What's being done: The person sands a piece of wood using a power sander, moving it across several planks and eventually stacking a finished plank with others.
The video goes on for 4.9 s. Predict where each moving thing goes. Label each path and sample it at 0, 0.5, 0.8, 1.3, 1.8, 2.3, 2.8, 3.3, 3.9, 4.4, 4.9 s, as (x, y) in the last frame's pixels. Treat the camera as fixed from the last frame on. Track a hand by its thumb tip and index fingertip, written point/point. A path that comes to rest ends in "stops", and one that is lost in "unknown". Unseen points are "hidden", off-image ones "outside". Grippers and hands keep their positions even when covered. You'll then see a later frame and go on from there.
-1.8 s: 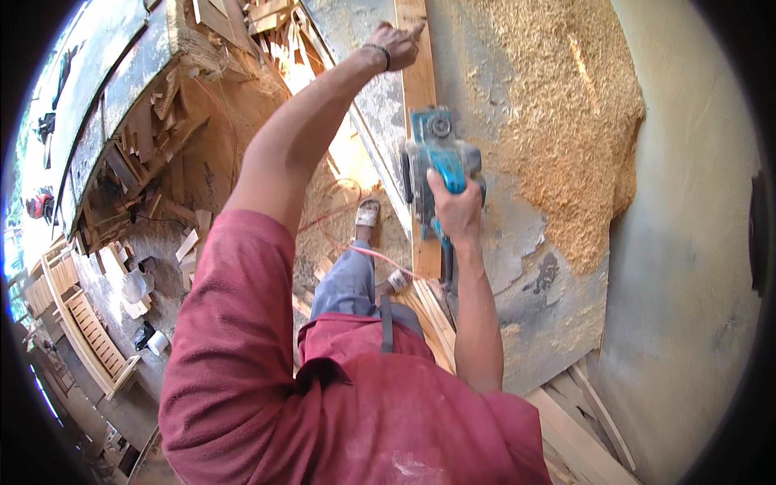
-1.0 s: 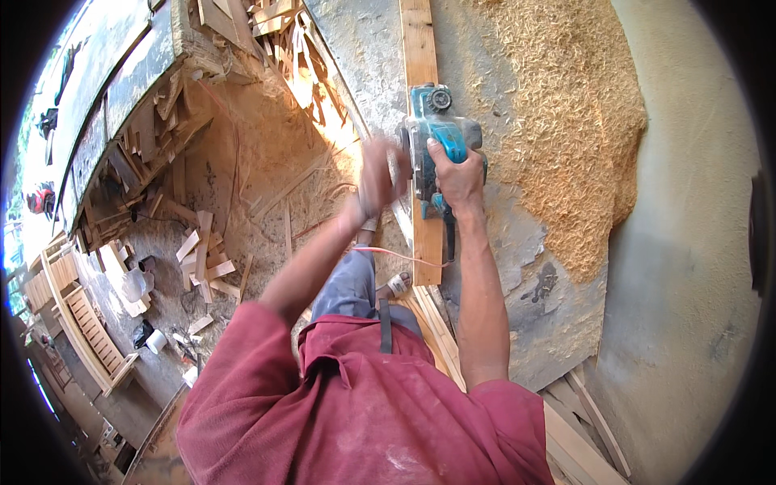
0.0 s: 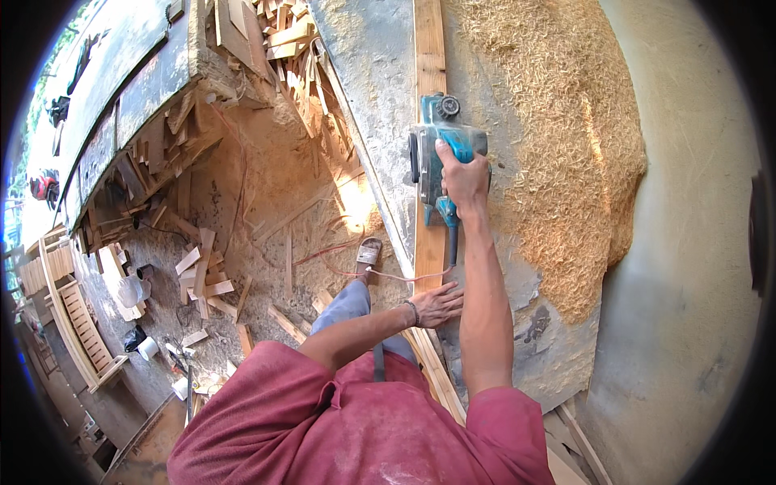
teal electric planer (power sander): (445, 153) (449, 110) (449, 96) (441, 44) (440, 2) outside outside outside outside outside (439, 14)
left hand: (442, 319)/(462, 306) (457, 300)/(474, 284) (455, 278)/(469, 261) (456, 284)/(478, 267) (462, 282)/(484, 266) (466, 284)/(488, 269) (468, 288)/(489, 270) (472, 283)/(489, 267) (464, 296)/(485, 266) (459, 291)/(484, 265) (458, 286)/(481, 258)
right hand: (441, 142)/(445, 164) (441, 99)/(441, 117) (440, 84)/(441, 105) (433, 31)/(435, 50) outside outside outside outside outside outside outside/(440, 8)

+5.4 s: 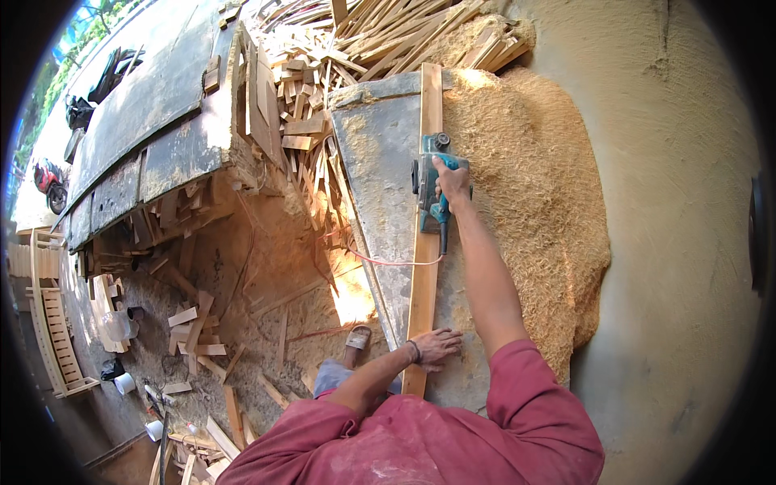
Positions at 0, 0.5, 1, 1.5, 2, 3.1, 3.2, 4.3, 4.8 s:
teal electric planer (power sander): (439, 179) (440, 222) (439, 312) (457, 404) (442, 449) (432, 446) (429, 446) (412, 429) (416, 411)
long pale wooden plank with dark knots: (427, 224) (427, 224) (427, 224) (427, 224) (427, 224) (427, 224) (427, 224) (419, 272) (429, 244)
left hand: (438, 369)/(458, 348) (418, 375)/(435, 361) (311, 346)/(310, 340) (355, 347)/(352, 338) (407, 375)/(396, 369) (420, 350)/(420, 328) (429, 339)/(432, 314) (435, 316)/(436, 288) (436, 313)/(439, 287)
right hand: (435, 159)/(439, 176) (432, 202)/(436, 221) (443, 301)/(443, 314) (470, 407)/(463, 412) (452, 448)/(447, 452) (428, 455)/(428, 460) (422, 457)/(423, 462) (403, 445)/(408, 448) (407, 424)/(411, 427)

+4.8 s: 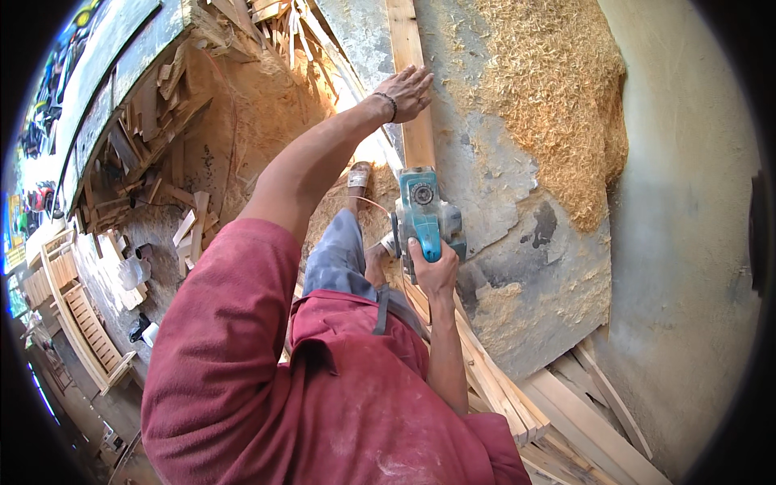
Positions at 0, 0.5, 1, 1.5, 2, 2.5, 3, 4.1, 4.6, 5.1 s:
teal electric planer (power sander): (423, 221) (415, 178) (411, 142) (412, 134) (408, 89) (414, 68) (411, 58) outside outside outside
left hand: (429, 100)/(428, 75) (435, 85)/(437, 64) (446, 78)/(444, 65) (412, 25)/(412, 15) (419, 17)/(420, 6) (401, 48)/(399, 43) (457, 235)/(471, 222) (457, 236)/(476, 226) (461, 242)/(479, 231) (464, 250)/(480, 239)
right hand: (413, 241)/(421, 250) (404, 192)/(412, 207) (400, 152)/(409, 164) (399, 145)/(409, 160) (397, 95)/(406, 112) (394, 68)/(404, 85) (396, 53)/(402, 66) outside outside outside

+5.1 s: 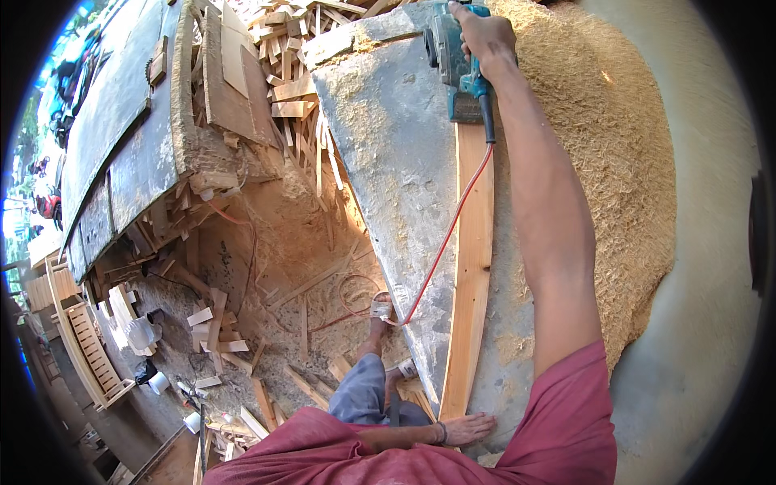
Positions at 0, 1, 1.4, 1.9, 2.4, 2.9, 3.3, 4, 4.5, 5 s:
teal electric planer (power sander): (466, 58) (459, 32) (512, 310) (492, 408) (477, 395) (488, 355) (496, 299) (496, 164) (536, 319) (508, 452)
long pale wooden plank with dark knots: (475, 211) (475, 211) (475, 211) (475, 211) (475, 211) (475, 211) (475, 211) (475, 211) (475, 211) (469, 250)
left hand: (476, 437)/(490, 429) (481, 425)/(492, 417) (479, 422)/(487, 414) (467, 434)/(484, 425) (466, 437)/(476, 431) (469, 435)/(480, 428) (468, 438)/(478, 429) (471, 443)/(476, 437) (467, 447)/(478, 439) (459, 415)/(451, 394)
right hand: (450, 8)/(463, 37) outside/(469, 21) (538, 283)/(528, 295) (495, 406)/(491, 411) (472, 397)/(472, 398) (483, 352)/(481, 351) (492, 276)/(486, 289) (496, 110)/(501, 143) (571, 290)/(558, 298) (529, 438)/(521, 440)

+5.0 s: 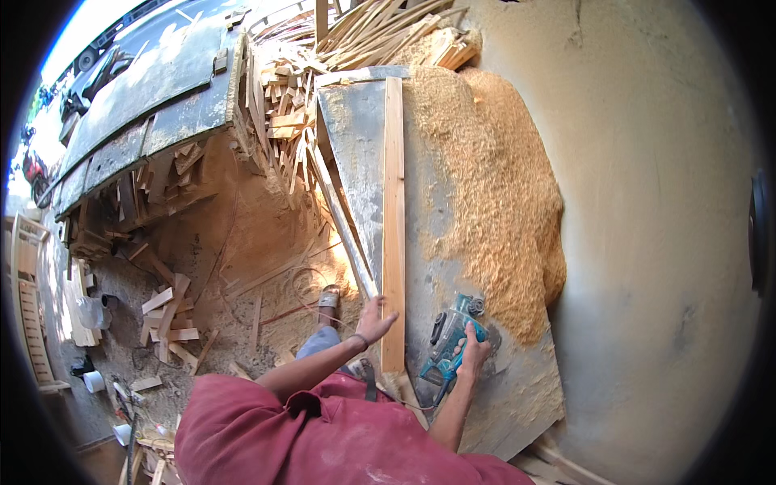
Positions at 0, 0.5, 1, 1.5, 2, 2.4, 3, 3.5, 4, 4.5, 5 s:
teal electric planer (power sander): (455, 342) (446, 385) (441, 378) (439, 375) (454, 365) (477, 344) stops
long pale wooden plank with dark knots: (394, 218) (377, 219) (346, 216) (338, 228) (324, 221) (331, 229) (378, 241) (392, 407) outside outside (442, 470)
left hand: (399, 324)/(388, 306) (389, 337)/(363, 303) (340, 330)/(348, 328) (335, 337)/(340, 329) (324, 333)/(324, 324) (321, 352)/(310, 300) (368, 329)/(380, 256) (381, 224)/(405, 228) (309, 463)/outside (319, 324)/(328, 316) (296, 278)/(293, 282)
right hand: (470, 322)/(464, 332) (461, 375)/(454, 385) (454, 365)/(446, 379) (445, 365)/(440, 377) (457, 359)/(457, 370) (478, 349)/(480, 350) (385, 373)/(420, 346) unknown

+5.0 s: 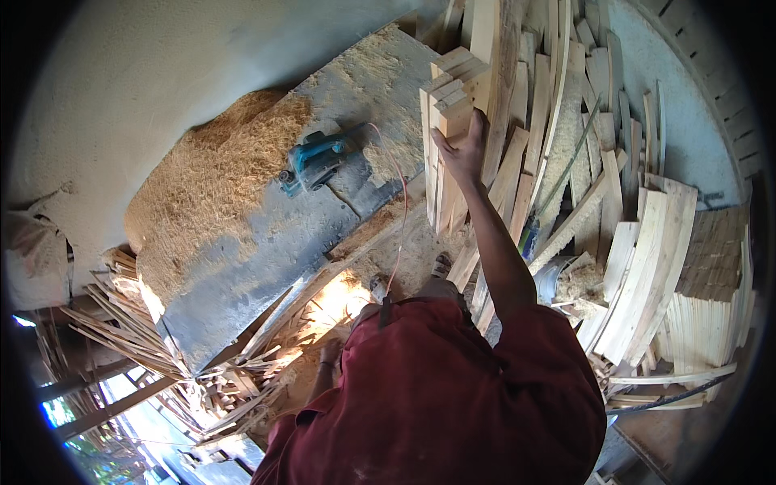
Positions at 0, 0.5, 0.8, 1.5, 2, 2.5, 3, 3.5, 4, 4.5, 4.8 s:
long pale wooden plank with dark knots: (453, 152) (460, 131) (460, 131) (460, 131) (460, 131) hidden hidden hidden hidden hidden hidden
long rough tan wooden plank: (495, 200) (495, 200) (495, 200) (496, 191) (507, 217) (320, 175) (247, 324) (247, 278) (254, 287) (267, 279) (271, 278)
left hand: (335, 339)/(341, 340) (344, 350)/(346, 350) (333, 361)/(334, 361) (318, 365)/(320, 364) (339, 347)/(338, 339) (411, 283)/(373, 253) (268, 320)/(235, 295) (256, 284)/(245, 261) (289, 271)/(280, 288) (300, 249)/(283, 278) (300, 250)/(283, 279)
right hand: (434, 135)/(474, 110) (458, 228)/(483, 221) (481, 228)/(497, 227) (502, 167)/(512, 172) (507, 221)/(513, 215) (302, 212)/(309, 186) (253, 1)/outside (394, 191)/(392, 192) (361, 240)/(376, 240) (311, 178)/(319, 172) (294, 155)/(294, 139)

